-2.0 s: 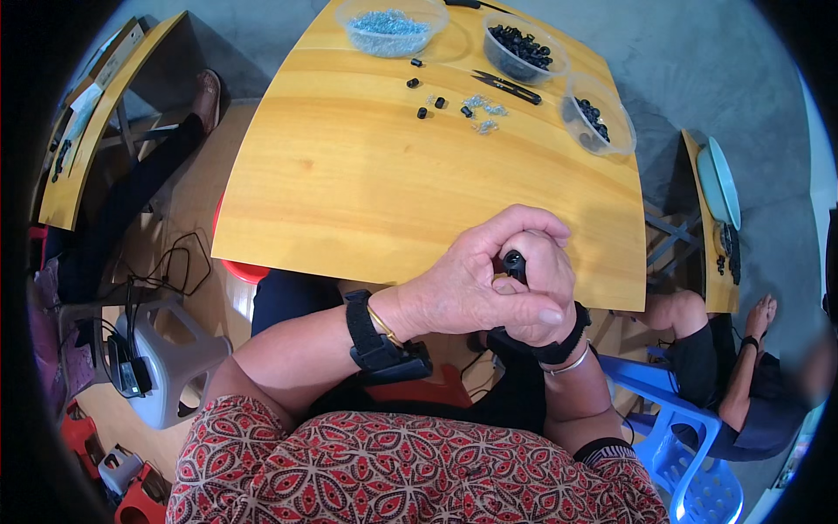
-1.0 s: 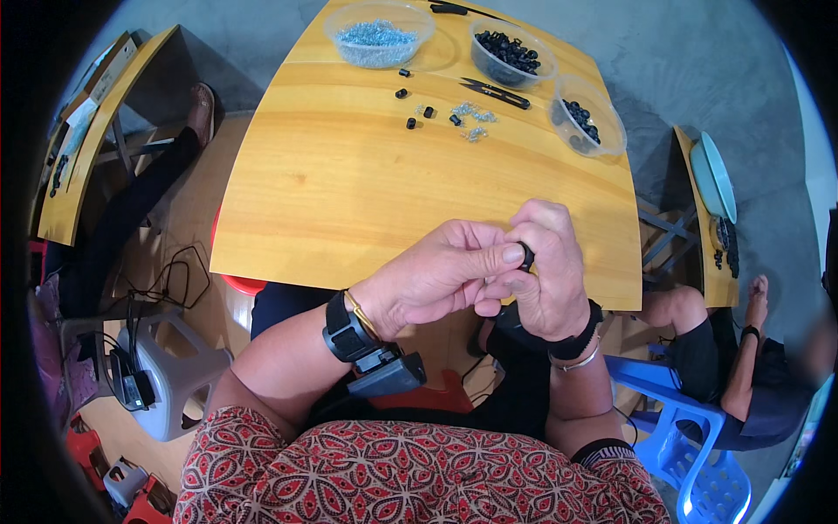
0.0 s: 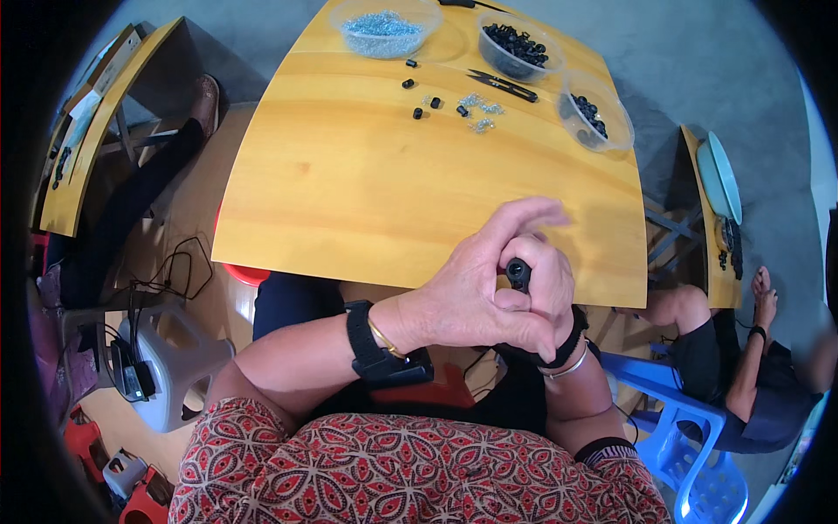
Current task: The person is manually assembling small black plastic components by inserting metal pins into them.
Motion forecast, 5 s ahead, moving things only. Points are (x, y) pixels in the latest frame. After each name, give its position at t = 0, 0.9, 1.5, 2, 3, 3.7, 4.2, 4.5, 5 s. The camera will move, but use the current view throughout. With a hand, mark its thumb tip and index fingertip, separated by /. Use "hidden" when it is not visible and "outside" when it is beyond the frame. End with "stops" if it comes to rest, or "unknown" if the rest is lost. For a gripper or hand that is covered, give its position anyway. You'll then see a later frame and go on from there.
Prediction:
black plastic cap assembly: (519, 272) (541, 248) (511, 219) (517, 231) (517, 230) hidden hidden hidden hidden
left hand: (552, 338)/(556, 232) (508, 220)/(529, 235) (492, 215)/(509, 211) (504, 233)/(506, 225) (497, 212)/(509, 236) (459, 200)/(474, 216) (428, 199)/(449, 215) (421, 199)/(441, 214) (284, 138)/(316, 142)
right hand: (480, 299)/(505, 254) (537, 277)/(523, 223) (527, 232)/(524, 217) (523, 238)/(526, 232) (513, 243)/(512, 223) (541, 121)/(541, 112) (432, 95)/(410, 70) (433, 118)/(420, 91) (526, 228)/(520, 173)

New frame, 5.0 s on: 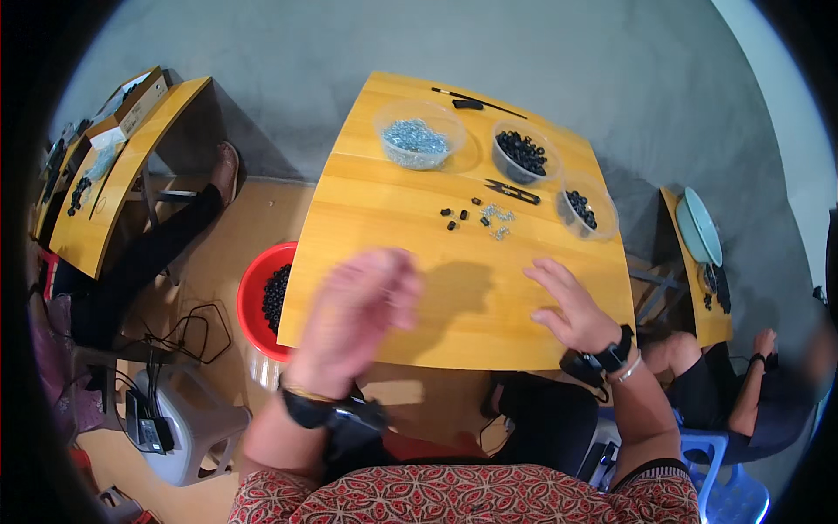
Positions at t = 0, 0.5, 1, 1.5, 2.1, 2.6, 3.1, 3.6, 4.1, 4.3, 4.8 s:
handful of black plastic caps: hidden hidden hidden hidden hidden hidden hidden (205, 344) (351, 222) (389, 204) hidden
right hand: (537, 316)/(532, 274) (546, 351)/(551, 315) (546, 352)/(552, 317) (549, 349)/(553, 315) (548, 349)/(554, 316) (549, 349)/(555, 315) (550, 348)/(556, 315) (548, 345)/(555, 314) (546, 339)/(553, 311) stops

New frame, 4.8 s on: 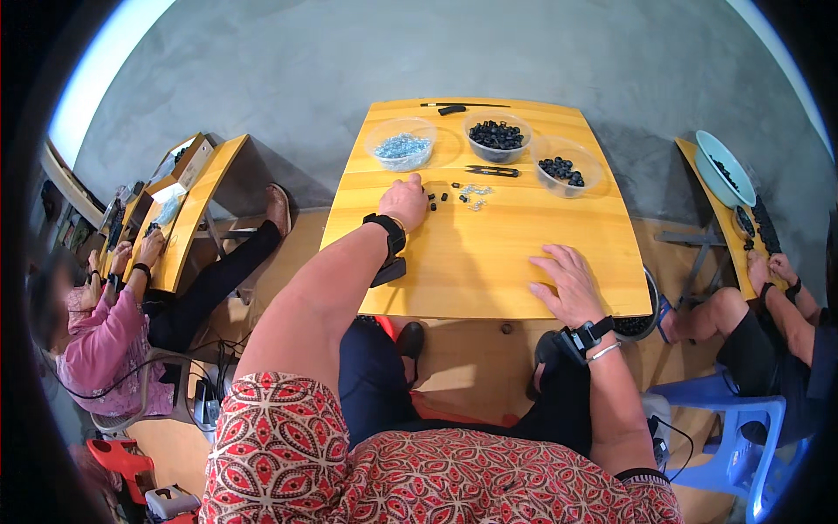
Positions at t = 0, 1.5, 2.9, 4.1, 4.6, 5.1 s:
left hand: (421, 195)/(411, 189) (425, 207)/(388, 198) outside (471, 256)/(483, 270) stops
right hand: (536, 289)/(538, 264) (539, 288)/(541, 263) (539, 290)/(541, 265) (464, 204)/(465, 199) (474, 214)/(478, 212) (469, 206)/(464, 204)

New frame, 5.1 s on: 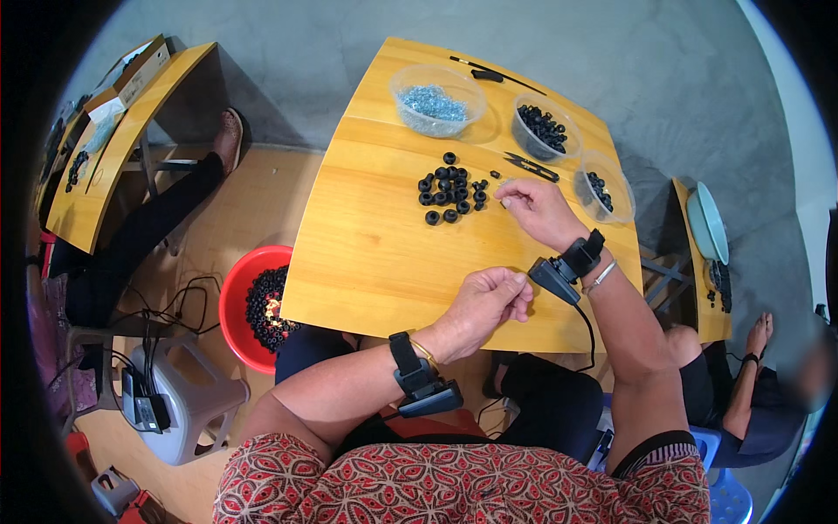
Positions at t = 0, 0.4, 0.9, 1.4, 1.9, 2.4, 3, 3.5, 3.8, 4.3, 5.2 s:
small black plastic insert: (506, 201) (506, 201) (506, 201) (506, 201) (506, 201) (506, 201) (506, 201) (506, 201) (506, 201) (508, 203) (539, 268)
round black plastic cap: hidden (478, 196) (487, 202) (521, 266) (521, 269) (522, 274) (526, 280) (517, 280) (508, 271) (511, 273) (516, 270)
small metal spring pin: (501, 200) hidden hidden hidden (558, 274) (549, 282) (532, 279) hidden hidden hidden hidden
right hand: (506, 206)/(498, 201) (486, 204)/(481, 191) (494, 210)/(491, 198) (530, 273)/(520, 262) (560, 279)/(555, 257) (552, 283)/(553, 277) (536, 281)/(539, 278) (533, 292)/(531, 278) (536, 266)/(532, 261) (506, 211)/(509, 204) (540, 276)/(534, 259)

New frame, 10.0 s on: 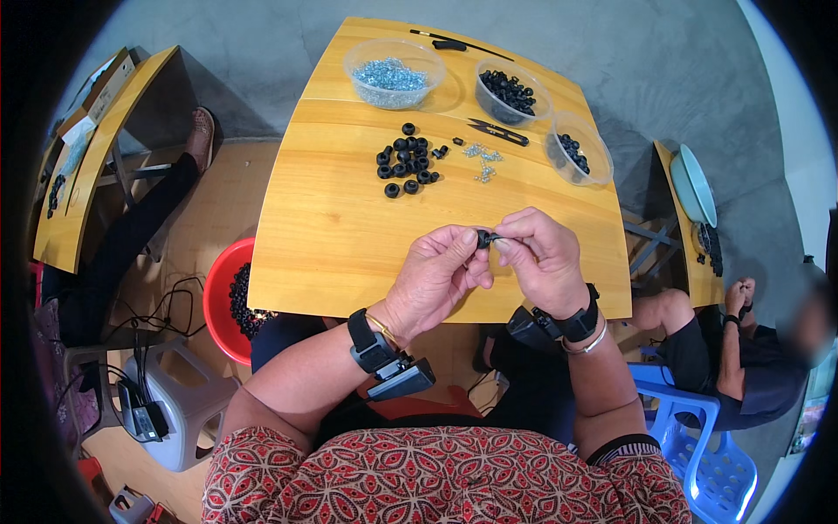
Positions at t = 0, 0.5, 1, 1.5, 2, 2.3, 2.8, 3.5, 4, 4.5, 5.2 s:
small black plastic insert: (495, 237) (494, 240) (492, 243) (491, 249) (493, 249) (494, 249) (496, 249) (495, 254) (492, 250) (492, 248) (484, 245)
left hand: (466, 233)/(482, 241) (470, 235)/(484, 242) (473, 239)/(487, 242) (468, 236)/(485, 242) (473, 240)/(489, 237) (478, 241)/(489, 237) (478, 243)/(492, 240) (480, 243)/(496, 246) (478, 243)/(494, 241) (476, 242)/(493, 240) (473, 237)/(489, 238)
right hand: (500, 246)/(500, 237) (502, 249)/(501, 240) (497, 250)/(496, 246) (499, 256)/(494, 249) (496, 256)/(499, 257) (501, 251)/(503, 254) (494, 258)/(502, 259) (494, 261)/(502, 264) (494, 258)/(493, 254) stops

